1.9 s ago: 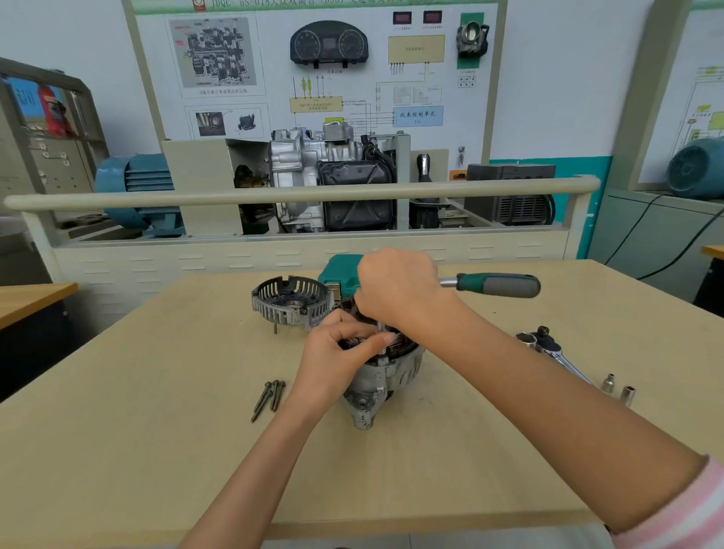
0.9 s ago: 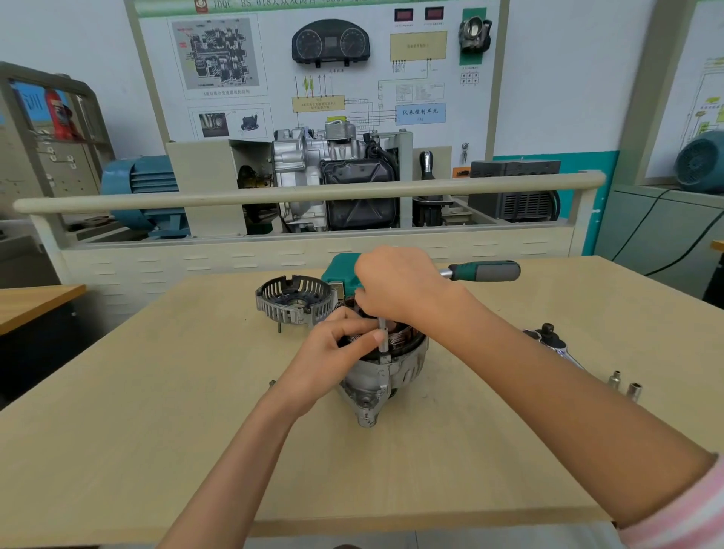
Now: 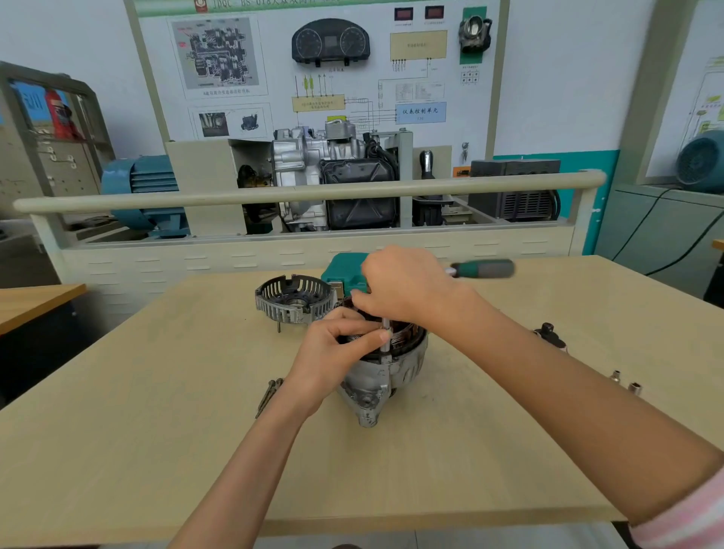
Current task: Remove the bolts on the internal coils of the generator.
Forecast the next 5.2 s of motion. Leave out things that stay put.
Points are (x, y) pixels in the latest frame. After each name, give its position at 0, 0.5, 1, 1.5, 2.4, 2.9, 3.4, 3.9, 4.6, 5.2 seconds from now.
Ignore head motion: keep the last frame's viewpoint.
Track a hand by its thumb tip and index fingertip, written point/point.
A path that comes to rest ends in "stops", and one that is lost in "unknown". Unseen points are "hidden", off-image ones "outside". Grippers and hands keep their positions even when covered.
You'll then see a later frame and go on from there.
ratchet wrench with green and grey handle: (450, 271) (432, 260) (443, 271) (455, 283) (449, 281) (446, 273) (429, 258) (446, 274) (448, 275) (453, 285)
left hand: (388, 333)/(391, 324) (386, 332)/(397, 329) (387, 331)/(396, 331) (389, 337)/(392, 327) (387, 336)/(393, 330) (387, 336)/(392, 328) (388, 333)/(399, 328) (386, 332)/(397, 338) stops
right hand: (350, 281)/(368, 282) (345, 282)/(369, 286) (349, 273)/(370, 285) (368, 270)/(377, 284) (363, 272)/(368, 285) (352, 271)/(370, 286) (336, 283)/(370, 293) (351, 272)/(370, 284) (353, 271)/(363, 280) (368, 268)/(369, 283)

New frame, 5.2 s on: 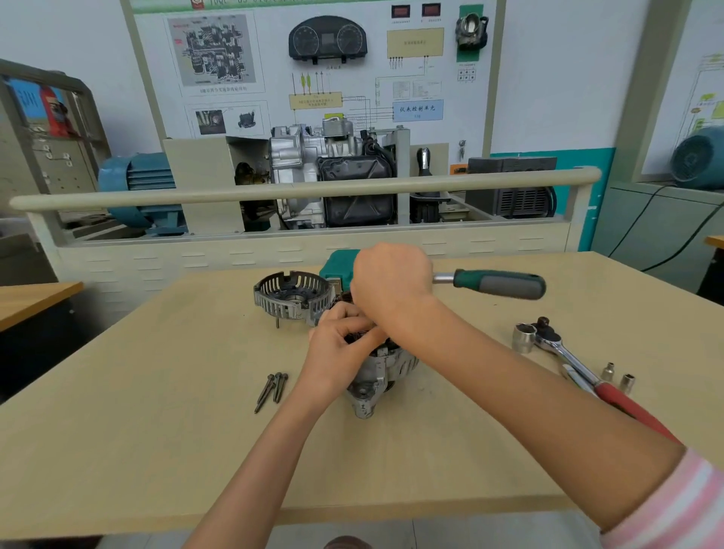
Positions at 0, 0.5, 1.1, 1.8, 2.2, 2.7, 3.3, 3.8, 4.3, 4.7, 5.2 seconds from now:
ratchet wrench with green and grey handle: (450, 278) (425, 252) (422, 252) (419, 251) (433, 258) (448, 273) (449, 277) (439, 260) (429, 257) (444, 270) (453, 291)
right hand: (366, 263)/(367, 277) (331, 279)/(367, 286) (331, 282)/(366, 288) (332, 276)/(363, 288) (339, 267)/(361, 277) (359, 260)/(369, 280) (368, 262)/(370, 282) (351, 264)/(371, 282) (332, 279)/(368, 284) (349, 259)/(364, 278) (361, 259)/(373, 282)

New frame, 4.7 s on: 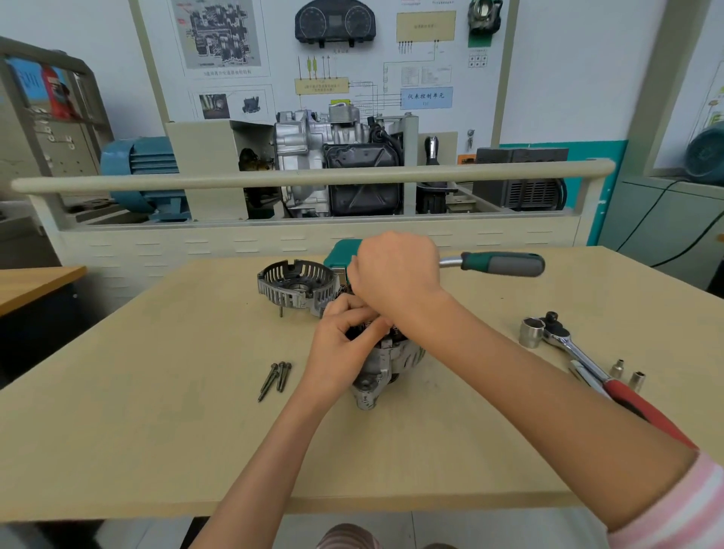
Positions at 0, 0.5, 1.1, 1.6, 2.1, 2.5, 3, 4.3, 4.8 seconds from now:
ratchet wrench with green and grey handle: (455, 261) (464, 283) (454, 256) (435, 244) (437, 243) (465, 274) (441, 247) (454, 254) (437, 243)
right hand: (357, 248)/(372, 268) (369, 248)/(381, 272) (355, 251)/(377, 271) (339, 259)/(376, 276) (335, 258)/(369, 271) (374, 248)/(381, 267) (350, 257)/(379, 272) (363, 250)/(379, 266) (339, 266)/(373, 276)

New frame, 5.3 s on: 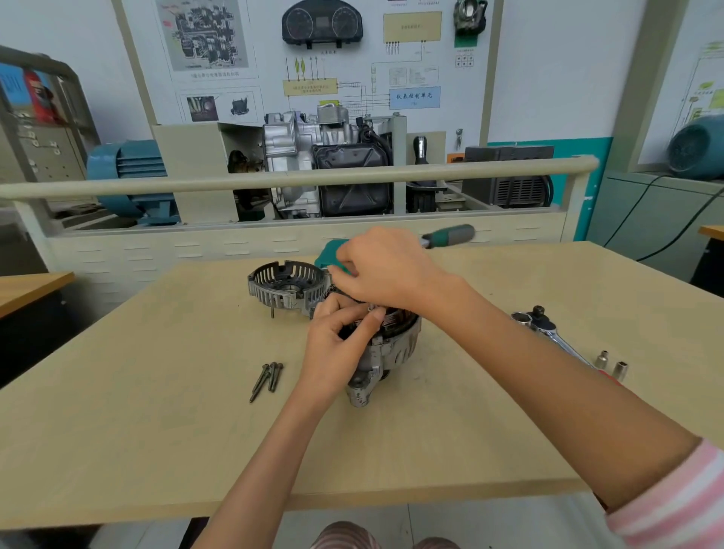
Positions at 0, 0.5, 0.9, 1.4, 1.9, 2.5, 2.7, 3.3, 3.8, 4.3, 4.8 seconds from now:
ratchet wrench with green and grey handle: (427, 241) (439, 254) (431, 243) (429, 243) (442, 256) (450, 259) (430, 243) (432, 250) (447, 261) (424, 241) (430, 246)
left hand: (381, 308)/(390, 302) (379, 314)/(389, 312) (384, 310)/(389, 300) (384, 308)/(394, 305) (380, 311)/(391, 316) (384, 309)/(390, 311) (379, 305)/(392, 306) (372, 309)/(386, 318) (382, 312)/(387, 314) (382, 310)/(386, 305) (381, 308)/(390, 306)
right hand: (330, 261)/(360, 272) (342, 246)/(359, 264) (337, 249)/(365, 269) (330, 255)/(363, 273) (351, 245)/(363, 265) (357, 244)/(371, 264) (327, 254)/(359, 268) (331, 247)/(356, 266) (363, 247)/(370, 265) (335, 248)/(359, 265) (329, 251)/(356, 267)

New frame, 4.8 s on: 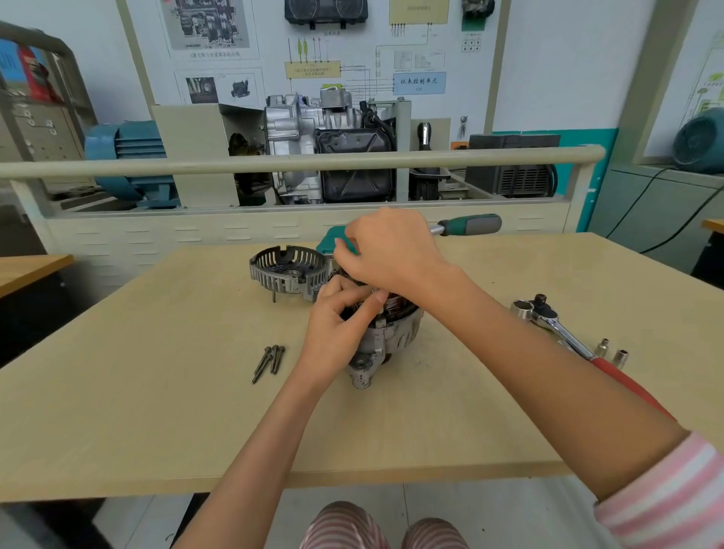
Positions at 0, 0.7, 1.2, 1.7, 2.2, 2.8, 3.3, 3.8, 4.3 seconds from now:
ratchet wrench with green and grey handle: (437, 229) (438, 231) (442, 232) (453, 243) (425, 221) (429, 222) (442, 232) (448, 239) (457, 245)
right hand: (334, 233)/(361, 250) (336, 231)/(359, 245) (344, 232)/(365, 248) (366, 228)/(372, 246) (335, 236)/(367, 252) (338, 244)/(370, 253) (345, 233)/(363, 243) (366, 231)/(370, 245) (366, 231)/(377, 242)

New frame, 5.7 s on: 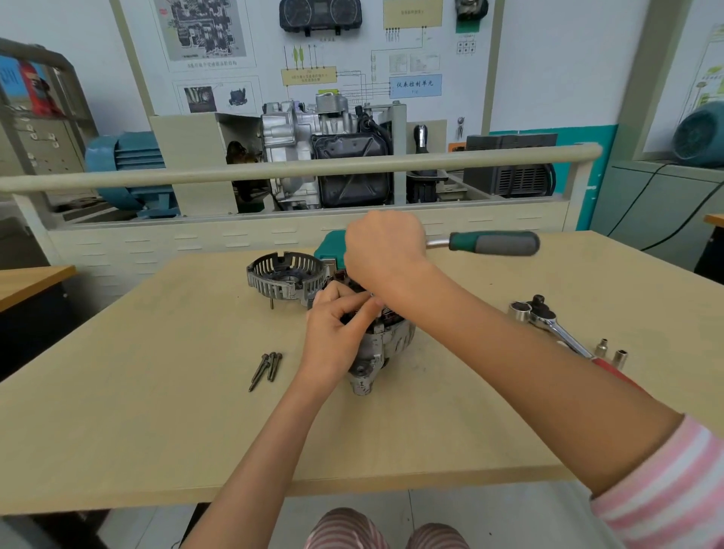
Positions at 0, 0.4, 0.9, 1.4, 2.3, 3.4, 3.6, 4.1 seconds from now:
ratchet wrench with green and grey handle: (445, 241) (421, 223) (426, 226) (438, 237) (424, 224) (437, 234) (425, 227) (429, 227)
right hand: (357, 236)/(367, 251) (330, 248)/(360, 258) (329, 249)/(361, 260) (342, 237)/(353, 246) (333, 245)/(360, 257) (333, 238)/(362, 252) (328, 247)/(362, 258) (329, 244)/(362, 255)

